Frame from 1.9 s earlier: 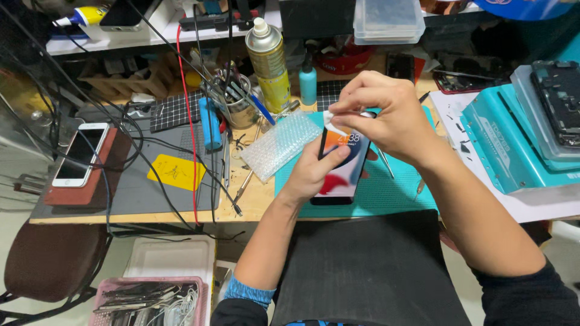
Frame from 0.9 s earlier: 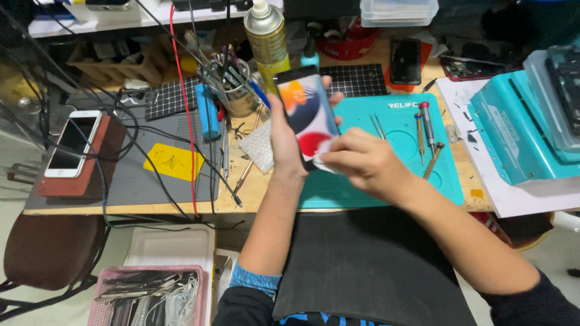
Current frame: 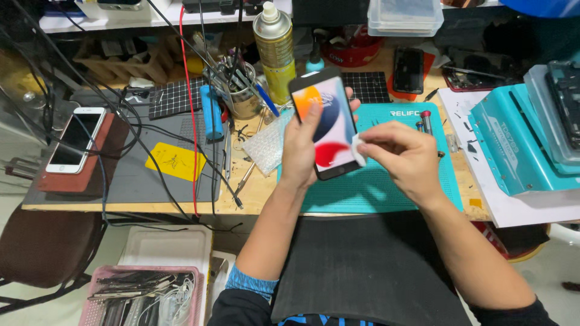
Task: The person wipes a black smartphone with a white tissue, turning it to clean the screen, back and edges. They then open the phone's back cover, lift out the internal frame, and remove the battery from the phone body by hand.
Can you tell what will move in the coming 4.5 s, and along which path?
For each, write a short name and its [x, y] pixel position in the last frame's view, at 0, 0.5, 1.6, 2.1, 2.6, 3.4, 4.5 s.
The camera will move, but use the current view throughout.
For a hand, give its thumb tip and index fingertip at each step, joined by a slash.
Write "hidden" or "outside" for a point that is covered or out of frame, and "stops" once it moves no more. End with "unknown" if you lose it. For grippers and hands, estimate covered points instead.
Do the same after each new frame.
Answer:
black smartphone: [326, 124] [340, 126] [328, 130] [343, 139] [324, 132] [347, 151] [348, 165]
white tissue: [358, 149] [358, 119] [338, 121] [347, 94] [329, 138] [362, 124] [379, 107]
left hand: [315, 105]/[336, 92] [335, 116]/[339, 105] [298, 110]/[348, 108] [315, 111]/[356, 113] [309, 116]/[336, 105] [350, 137]/[351, 123] [355, 141]/[360, 138]
right hand: [365, 146]/[364, 136] [365, 113]/[364, 108] [344, 124]/[339, 115] [352, 103]/[348, 94] [340, 140]/[333, 131] [363, 120]/[366, 101] [385, 102]/[383, 97]

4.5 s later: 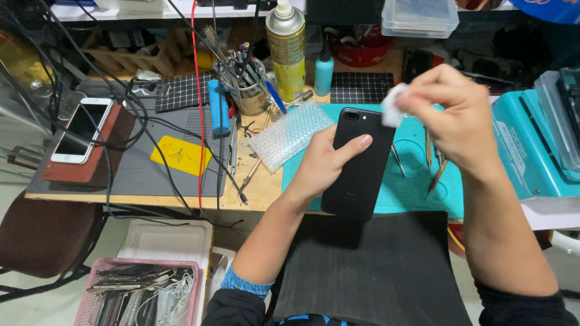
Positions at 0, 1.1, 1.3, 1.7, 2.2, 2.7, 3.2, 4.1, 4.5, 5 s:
white tissue: [393, 106] [366, 126] [386, 114] [403, 102] [354, 127] [367, 90] [369, 126] [368, 120] [378, 119] [361, 118]
left hand: [368, 139]/[372, 137] [380, 146]/[376, 133] [376, 145]/[377, 137] [367, 142]/[374, 136] [369, 148]/[366, 141] [370, 150]/[367, 142] [374, 143]/[372, 127] [371, 143]/[369, 128] [372, 148]/[373, 138] [369, 144]/[370, 133]
right hand: [400, 101]/[398, 96] [371, 123]/[366, 113] [393, 109]/[386, 93] [412, 98]/[412, 93] [356, 144]/[356, 133] [367, 98]/[371, 95] [368, 124]/[364, 112] [366, 123]/[365, 117] [383, 119]/[378, 113] [365, 119]/[364, 110]

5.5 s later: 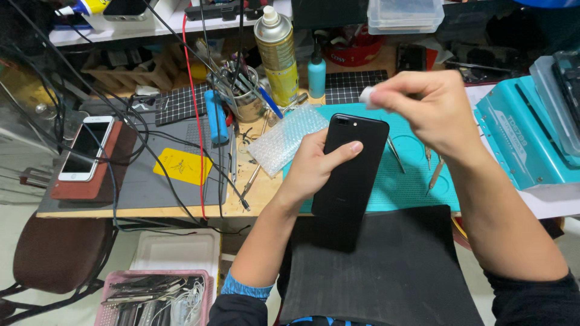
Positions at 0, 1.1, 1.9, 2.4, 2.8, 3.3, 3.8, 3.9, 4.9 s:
black smartphone: [351, 167] [351, 169] [340, 133] [324, 123] [336, 130] [313, 115] [321, 130] [325, 132] [315, 125]
white tissue: [369, 97] [393, 86] [356, 108] [348, 134] [352, 117] [340, 142] [338, 145] [331, 152] [337, 162]
left hand: [359, 147]/[363, 139] [356, 140]/[364, 136] [307, 97]/[337, 102] [306, 106]/[333, 97] [330, 119]/[342, 107] [300, 97]/[327, 79] [298, 110]/[324, 109] [304, 111]/[329, 112] [290, 111]/[320, 112]
right hand: [373, 96]/[368, 94] [397, 86]/[396, 80] [356, 110]/[362, 109] [350, 137]/[353, 133] [349, 121]/[353, 116] [340, 151]/[342, 143] [344, 154]/[337, 147] [347, 156]/[335, 150] [343, 171]/[342, 163]

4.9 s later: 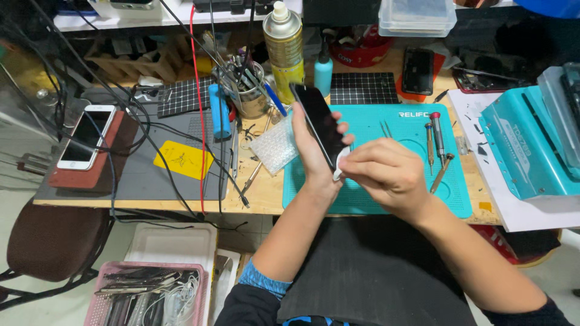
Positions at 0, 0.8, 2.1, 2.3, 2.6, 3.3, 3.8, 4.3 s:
black smartphone: [320, 125] [310, 129] [282, 90] [280, 87] [298, 98] [363, 97] [371, 96] [382, 91]
white tissue: [341, 163] [353, 138] hidden hidden hidden [352, 139] stops
bubble wrap pouch: [275, 145] [275, 145] [275, 145] [275, 145] [283, 140] [294, 134] [301, 133] [314, 119]
left hand: [296, 109]/[326, 112] [312, 117]/[291, 102] [269, 120]/[269, 100] [268, 120]/[268, 99] [286, 122]/[281, 98] [304, 151]/[282, 108] [308, 155]/[283, 102] [325, 140]/[302, 107]
right hand: [347, 173]/[347, 164] [348, 126]/[346, 112] [299, 144]/[289, 141] [298, 142]/[288, 139] [317, 145]/[306, 141] [390, 122]/[375, 123] [400, 123]/[386, 125] [407, 124]/[393, 123]

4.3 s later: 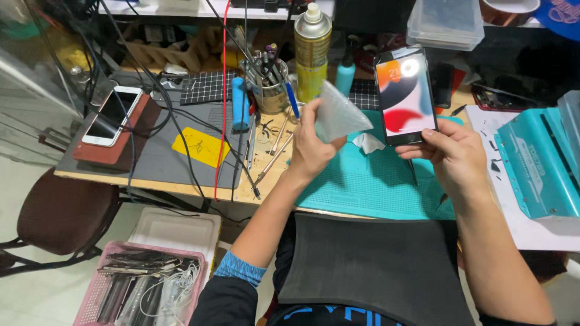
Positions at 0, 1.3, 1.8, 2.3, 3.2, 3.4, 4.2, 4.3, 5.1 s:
black smartphone: [405, 96] [375, 146] [371, 130] [366, 120] hidden hidden hidden hidden hidden
bubble wrap pouch: [341, 113] [328, 89] [351, 97] [352, 111] [393, 78] [400, 14] outside outside hidden
clear plastic hinged case: [446, 20] [446, 20] [446, 20] [446, 20] [446, 20] [446, 20] [446, 20] [446, 13] [379, 135]
left hand: [344, 138]/[325, 104] [340, 115]/[363, 72] [351, 110]/[378, 81] [342, 93]/[368, 80] [393, 96]/[364, 60] [393, 33]/outside [387, 21]/[382, 25] [413, 39]/[415, 44] [361, 126]/[371, 120]
right hand: [427, 129]/[413, 128] [418, 161]/[401, 162] [409, 152]/[388, 153] [403, 140]/[401, 141] [428, 107]/[410, 106] [432, 45]/[412, 38] [487, 9]/[438, 35] [494, 2]/[459, 20] [400, 145]/[396, 164]

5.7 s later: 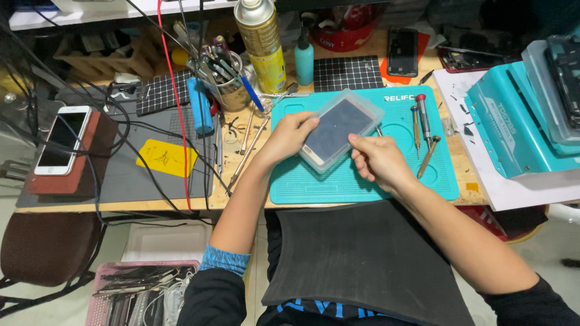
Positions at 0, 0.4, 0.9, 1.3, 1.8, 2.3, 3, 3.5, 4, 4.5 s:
clear plastic hinged case: [338, 131] [332, 136] [318, 105] [330, 97] [339, 111] stops
gold phone screen panel: [337, 132] [330, 140] [331, 129] [331, 129] [331, 129] [340, 131] [349, 126] [360, 124] [334, 77] [299, 68]
phone internal frame: hidden hidden hidden hidden hidden hidden hidden hidden [341, 137] [353, 125]
metal tweezers: [380, 132] [380, 137] [380, 141] [381, 137] [396, 119] [407, 143] [407, 143] [407, 143] hidden hidden
left hand: [321, 117]/[326, 116] [314, 112]/[318, 110] [284, 85]/[292, 88] [299, 60]/[303, 68] [313, 79]/[304, 84] [335, 147]/[332, 116] [350, 155]/[344, 118] [354, 150]/[351, 109] [333, 103]/[326, 75] [301, 90]/[306, 76]
right hand: [353, 137]/[355, 157] [360, 116]/[347, 137] [372, 120]/[377, 110] [377, 150]/[387, 133] [404, 138]/[409, 128] [388, 111]/[382, 104] [408, 100]/[400, 92] [414, 98]/[404, 95] [360, 149]/[356, 111] [349, 151]/[342, 110]

